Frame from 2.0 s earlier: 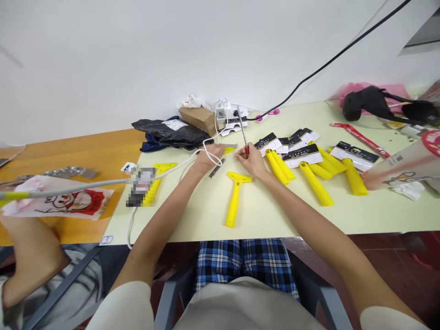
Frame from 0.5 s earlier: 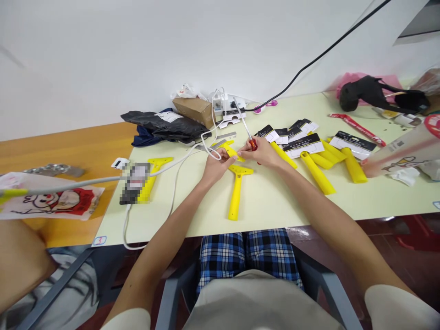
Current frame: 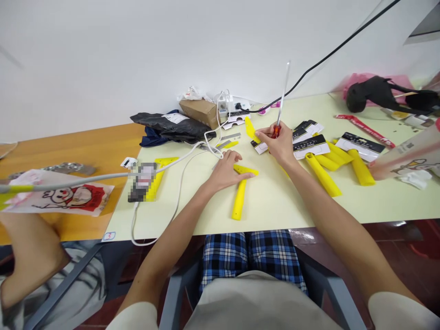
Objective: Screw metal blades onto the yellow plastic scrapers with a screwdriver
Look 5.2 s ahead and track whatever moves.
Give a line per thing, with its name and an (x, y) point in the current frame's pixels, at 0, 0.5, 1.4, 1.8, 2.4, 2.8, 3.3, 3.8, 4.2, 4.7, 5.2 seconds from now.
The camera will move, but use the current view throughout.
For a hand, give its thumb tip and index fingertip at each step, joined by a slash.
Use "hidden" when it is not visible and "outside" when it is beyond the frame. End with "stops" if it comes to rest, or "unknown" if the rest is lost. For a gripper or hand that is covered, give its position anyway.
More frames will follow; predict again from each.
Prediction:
red-handled screwdriver: (281, 106) (278, 107) (279, 108) (269, 112) (256, 117) (257, 126) (262, 118) (251, 128) (249, 128) (251, 134) (285, 112)
yellow plastic scraper: (241, 190) (245, 173) (232, 172) (235, 173) (232, 172) (213, 161) (233, 174) (229, 172) (228, 169) (236, 169) (252, 145)
yellow plastic clamp plate: (251, 130) (249, 131) (246, 132) (236, 150) (236, 153) hidden hidden hidden hidden hidden hidden
left hand: (253, 175)/(241, 162) (254, 177)/(242, 167) (246, 160)/(239, 150) (245, 159)/(242, 152) (235, 149)/(235, 150) (208, 141)/(210, 144) (237, 157)/(235, 156) (228, 149)/(227, 151) (224, 149)/(218, 144) (230, 153)/(225, 147) (212, 147)/(211, 146)

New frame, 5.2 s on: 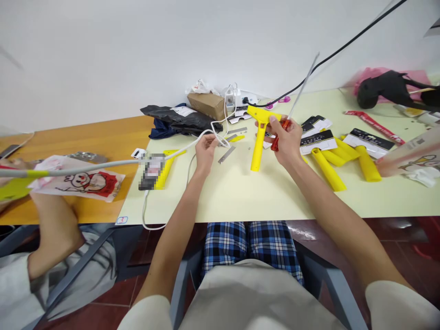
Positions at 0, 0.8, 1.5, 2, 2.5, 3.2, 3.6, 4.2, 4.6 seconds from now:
red-handled screwdriver: (294, 105) (279, 122) (289, 115) (289, 115) (286, 117) (280, 120) (279, 121) (277, 122) (266, 127)
yellow plastic scraper: (260, 138) (257, 148) (266, 140) (268, 141) (267, 144) (264, 149) (263, 149) (263, 151) (257, 158)
yellow plastic clamp plate: (237, 139) (237, 139) (237, 139) (243, 139) (245, 146) (246, 148) (241, 147) stops
metal scraper blade: hidden hidden hidden (233, 143) (237, 151) (235, 152) (227, 147) (221, 149) (221, 148)
left hand: (220, 139)/(218, 138) (197, 144)/(199, 144) unknown
right hand: (269, 115)/(275, 120) (262, 126)/(267, 132) (272, 120)/(275, 126) (274, 119)/(277, 126) (271, 121)/(274, 128) (265, 125)/(268, 133) (265, 126)/(267, 132) (264, 127)/(267, 133) (255, 135)/(258, 139)

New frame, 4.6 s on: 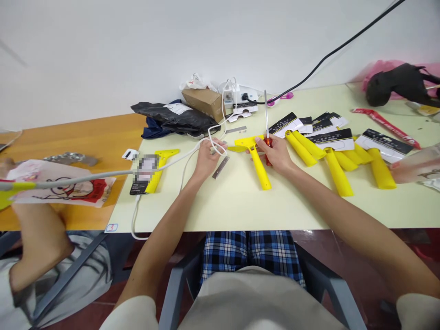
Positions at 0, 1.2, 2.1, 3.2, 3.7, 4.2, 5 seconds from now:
red-handled screwdriver: (267, 127) (254, 135) (257, 134) (282, 123) (282, 124) (289, 121) (266, 133)
yellow plastic scraper: (256, 161) (250, 171) (251, 169) (262, 154) (263, 155) (267, 151) (256, 164)
metal scraper blade: (218, 148) (226, 154) (227, 152) (218, 151) (218, 151) (221, 148) (225, 144)
white cable: (194, 149) (194, 149) (194, 149) (194, 149) (200, 140) (205, 132) (200, 149)
left hand: (226, 146)/(225, 147) (237, 157)/(232, 150) (235, 149)/(234, 147) unknown
right hand: (254, 137)/(258, 141) (243, 150)/(246, 152) (247, 146)/(249, 148) (266, 128)/(269, 133) (267, 128)/(268, 136) (273, 125)/(275, 133) (254, 138)/(253, 143)

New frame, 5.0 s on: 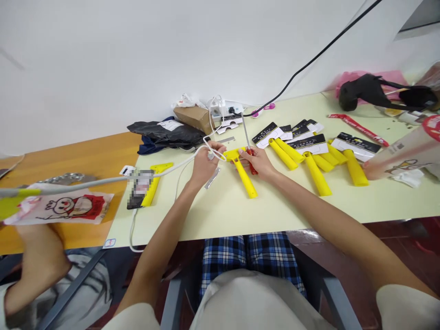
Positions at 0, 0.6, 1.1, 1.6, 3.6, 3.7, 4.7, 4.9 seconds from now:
red-handled screwdriver: (247, 143) (236, 153) (238, 152) (238, 152) (244, 143) (243, 144) (236, 149) (235, 149)
yellow plastic scraper: (241, 171) (235, 182) (236, 181) (237, 181) (247, 172) (247, 173) (243, 177) (242, 176)
metal scraper blade: (214, 155) (223, 163) (222, 163) (226, 163) hidden (215, 153) (218, 157) (218, 158)
left hand: (225, 148)/(223, 149) (229, 162)/(229, 162) (227, 163)/(232, 161) (229, 167)/(235, 162) unknown
right hand: (236, 149)/(238, 153) (227, 159)/(229, 162) (229, 157)/(231, 162) (229, 158)/(232, 162) (234, 153)/(242, 154) (234, 155)/(241, 156) (229, 162)/(233, 161) (229, 162)/(233, 162)

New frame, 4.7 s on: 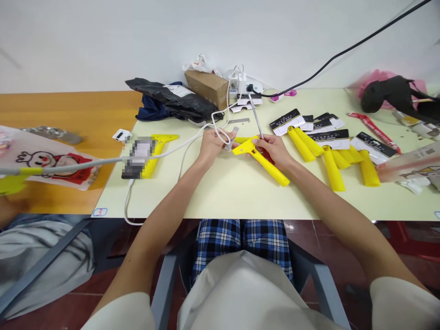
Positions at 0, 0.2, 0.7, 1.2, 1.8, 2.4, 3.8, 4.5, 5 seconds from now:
metal scraper blade: (232, 137) (233, 137) (233, 137) (234, 138) (241, 143) (243, 143) (247, 142) (244, 143) (244, 143)
left hand: (241, 131)/(232, 139) (243, 131)/(231, 141) (241, 129)/(232, 139) (243, 133)/(232, 142) (246, 140)/(241, 143) (247, 138)/(243, 146) (248, 147)/(248, 139) (248, 142)/(242, 146) (248, 140)/(244, 143)

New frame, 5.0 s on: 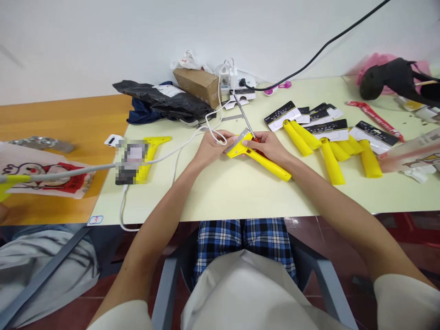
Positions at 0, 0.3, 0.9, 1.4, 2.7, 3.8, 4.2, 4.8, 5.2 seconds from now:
red-handled screwdriver: (248, 126) (248, 125) (252, 123) (251, 123) (254, 121) (275, 108) (281, 102) (297, 94) (274, 108)
yellow plastic scraper: (261, 159) (261, 160) (261, 158) (260, 158) (260, 155) (262, 147) (265, 145) (269, 137) (256, 138)
left hand: (241, 138)/(238, 140) (241, 138)/(238, 140) (242, 139)/(240, 141) (243, 139)/(241, 138) (243, 138)/(239, 133) (238, 132)/(236, 120) (256, 142)/(262, 124) (276, 127)/(278, 108) (267, 120)/(256, 109)
right hand: (241, 143)/(241, 145) (241, 143)/(240, 143) (243, 142)/(244, 144) (242, 143)/(243, 145) (247, 134)/(251, 141) (255, 126)/(259, 129) (260, 123)/(262, 127) (275, 116)/(269, 116) (259, 125)/(252, 112)

